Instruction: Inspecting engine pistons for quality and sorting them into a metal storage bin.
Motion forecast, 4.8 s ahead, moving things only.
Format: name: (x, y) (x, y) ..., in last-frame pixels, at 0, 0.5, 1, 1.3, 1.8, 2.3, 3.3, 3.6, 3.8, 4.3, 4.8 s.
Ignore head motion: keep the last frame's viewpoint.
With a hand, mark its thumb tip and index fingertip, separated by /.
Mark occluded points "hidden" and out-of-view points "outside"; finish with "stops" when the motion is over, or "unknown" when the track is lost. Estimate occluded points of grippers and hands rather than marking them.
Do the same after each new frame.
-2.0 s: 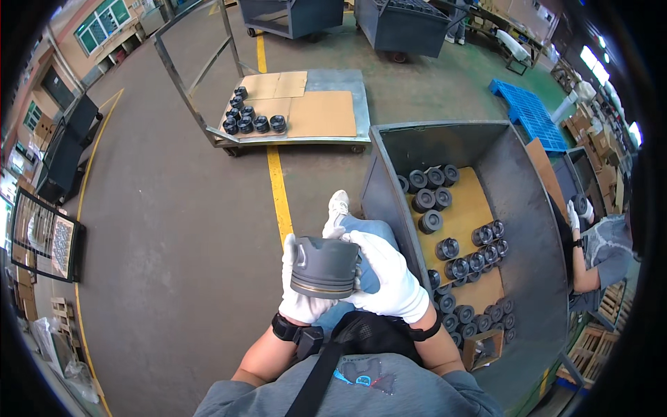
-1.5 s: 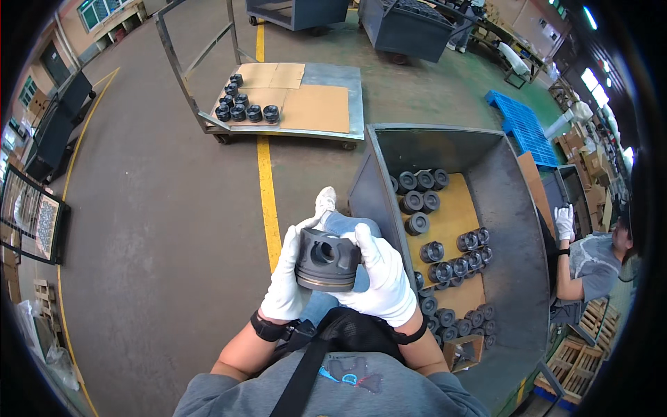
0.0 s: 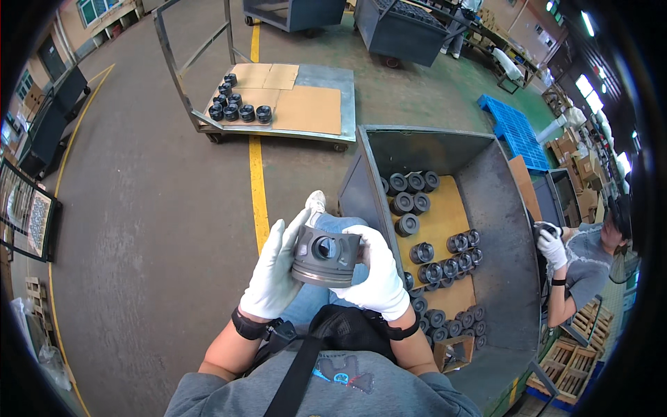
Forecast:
dark gray engine piston: (326, 257) (316, 319) (308, 283) (297, 268) (276, 270) (294, 279) (356, 284) (385, 263) (383, 290) (363, 280) (370, 273)
small cardboard box of tools: (454, 353) (454, 353) (454, 353) (454, 353) (454, 353) (454, 353) (454, 353) (454, 353) (454, 353) (446, 353) (420, 351)
left hand: (274, 220)/(313, 215) (274, 259)/(336, 261) (282, 249)/(332, 260) (250, 230)/(298, 231) (256, 232)/(295, 237) (268, 235)/(306, 239) (364, 249)/(400, 277) (386, 227)/(420, 258) (390, 258)/(403, 290) (376, 259)/(364, 297) (391, 256)/(374, 286)
right hand: (336, 287)/(349, 235) (330, 365)/(357, 297) (329, 337)/(354, 253) (334, 301)/(345, 251) (303, 291)/(311, 239) (305, 313)/(308, 244) (391, 337)/(389, 332) (377, 336)/(367, 329) (441, 326)/(426, 320) (423, 350)/(421, 350) (405, 329)/(400, 338)

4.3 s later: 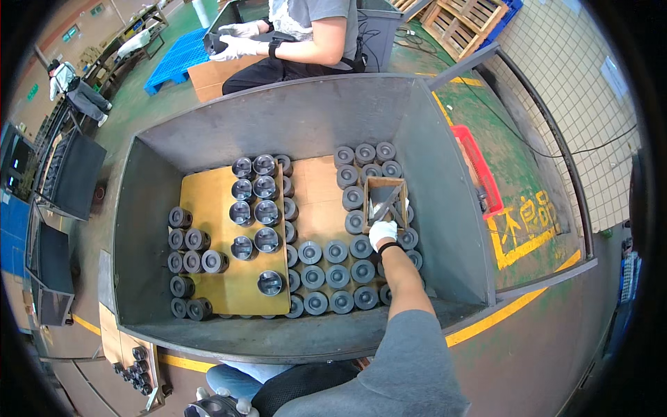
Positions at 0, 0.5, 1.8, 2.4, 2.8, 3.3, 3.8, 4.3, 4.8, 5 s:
dark gray engine piston: (214, 409) (211, 396) (209, 402) outside outside outside outside outside outside outside
small cardboard box of tools: (386, 204) (374, 242) hidden hidden hidden (364, 258) stops
black marker pen: hidden hidden hidden (184, 398) (198, 399) outside outside outside outside outside
left hand: (195, 395)/(236, 401) (197, 372)/(232, 380) (187, 400)/(190, 375) outside/(141, 415) outside outside outside outside/(186, 405) outside/(182, 406) outside/(164, 413)
right hand: (374, 234)/(375, 234) (341, 260)/(355, 258) (345, 249)/(351, 242) (196, 402)/(181, 395) (207, 403)/(204, 398) outside/(206, 408) outside outside outside outside

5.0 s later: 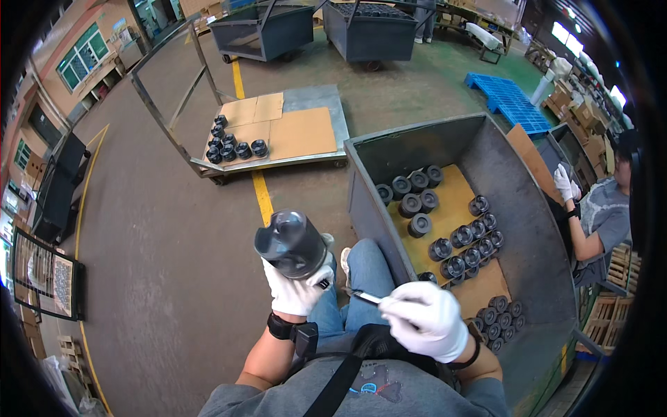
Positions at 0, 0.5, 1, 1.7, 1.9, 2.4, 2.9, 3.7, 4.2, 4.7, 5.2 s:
dark gray engine piston: (291, 245) (286, 236) (336, 248) (349, 255) (389, 263) (494, 314) (540, 403) hidden hidden hidden hidden
dark gray engine piston: (378, 218) (378, 218) (378, 218) (378, 218) (378, 218) (378, 218) (378, 218) (378, 218) (378, 218) (386, 217) (435, 222)
black marker pen: (375, 301) (352, 285) (393, 281) hidden hidden hidden hidden hidden hidden hidden hidden
left hand: (272, 238)/(307, 225) (258, 233)/(300, 215) (312, 227)/(348, 198) (353, 250)/(363, 234) (391, 224)/(408, 242) (463, 296)/(460, 298) (367, 323)/(382, 327) (232, 328)/(231, 315) (268, 332)/(275, 337) (296, 313)/(297, 323) (343, 283)/(336, 225)
right hand: (394, 314)/(385, 306) (357, 296)/(360, 279) (411, 287)/(401, 289) (457, 340)/(464, 337) (479, 293)/(464, 278) (490, 331)/(488, 318) (537, 397)/(539, 396) (464, 252)/(469, 232) (367, 237)/(380, 213) (377, 233)/(391, 210) (468, 222)/(436, 208)

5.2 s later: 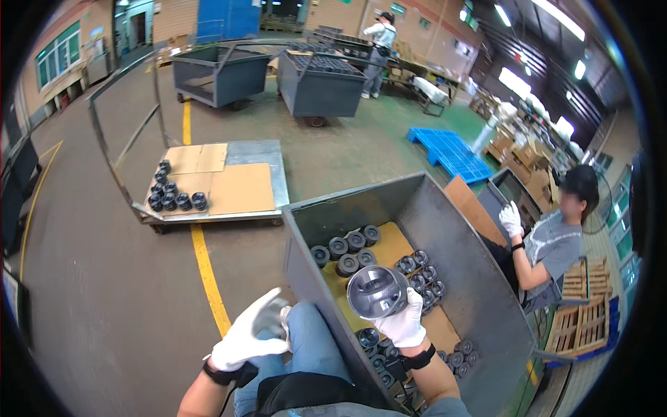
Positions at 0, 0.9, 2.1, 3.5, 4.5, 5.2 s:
dark gray engine piston: (376, 293) (204, 343) (263, 358) (250, 354) (261, 361) (258, 366)
left hand: (287, 351)/(278, 294) (199, 319)/(237, 315) (248, 345)/(285, 336) (217, 330)/(255, 316) (248, 346)/(249, 320) (232, 329)/(277, 326)
right hand: (409, 288)/(377, 274) (317, 372)/(316, 369) (285, 384)/(299, 327) (287, 380)/(295, 342) (284, 378)/(286, 337) (284, 380)/(282, 336)

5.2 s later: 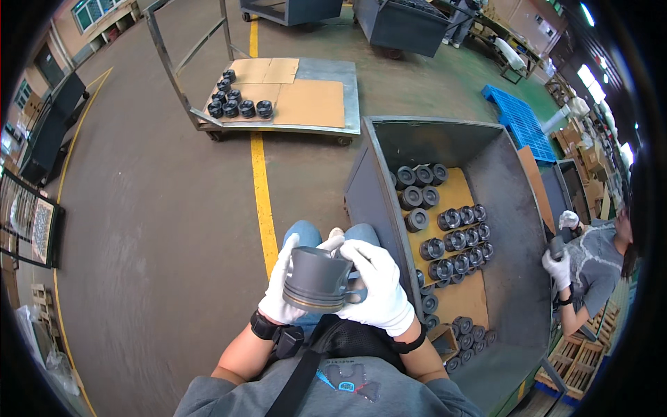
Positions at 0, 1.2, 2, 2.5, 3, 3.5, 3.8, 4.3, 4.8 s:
dark gray engine piston: (318, 279) (328, 279) (289, 294) (296, 286) (361, 265) (442, 228) (413, 253) stops
dark gray engine piston: (416, 220) (416, 220) (416, 220) (416, 220) (416, 220) (416, 220) (416, 220) (414, 217) (439, 210)
left hand: (287, 236)/(337, 240) (277, 237)/(324, 235) (257, 243)/(313, 232) (265, 245)/(317, 246) (292, 238)/(333, 247) (335, 316)/(350, 311) (340, 307)/(352, 303) (351, 289)/(358, 287) (365, 271)/(368, 237)
right hand: (333, 304)/(348, 249) (347, 297)/(357, 280) (324, 325)/(340, 251) (315, 331)/(328, 251) (335, 303)/(350, 237) (424, 234)/(442, 229) (395, 259)/(415, 253) (408, 225)/(409, 223) (447, 216)/(441, 211)

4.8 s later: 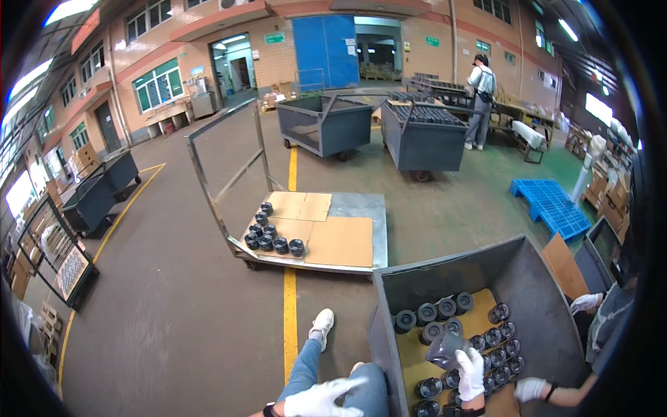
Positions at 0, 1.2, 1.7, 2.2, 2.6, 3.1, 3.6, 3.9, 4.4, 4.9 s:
dark gray engine piston: (446, 350) (316, 393) (317, 405) (327, 410) outside outside (295, 415) (305, 416) outside (305, 412)
left hand: (357, 410)/(365, 382) (295, 382)/(332, 385) (285, 387)/(330, 388) (294, 397)/(335, 397) (302, 387)/(344, 388) (292, 387)/(335, 385) (268, 384)/(304, 379) (273, 385)/(301, 374) (280, 378)/(318, 378) (282, 381)/(322, 379)
right hand: (457, 353)/(453, 348) (351, 396)/(348, 385) (337, 409)/(330, 389) outside/(343, 387) outside/(334, 401) outside/(323, 405) outside/(328, 392) outside/(330, 391) outside/(337, 394) outside/(336, 387)

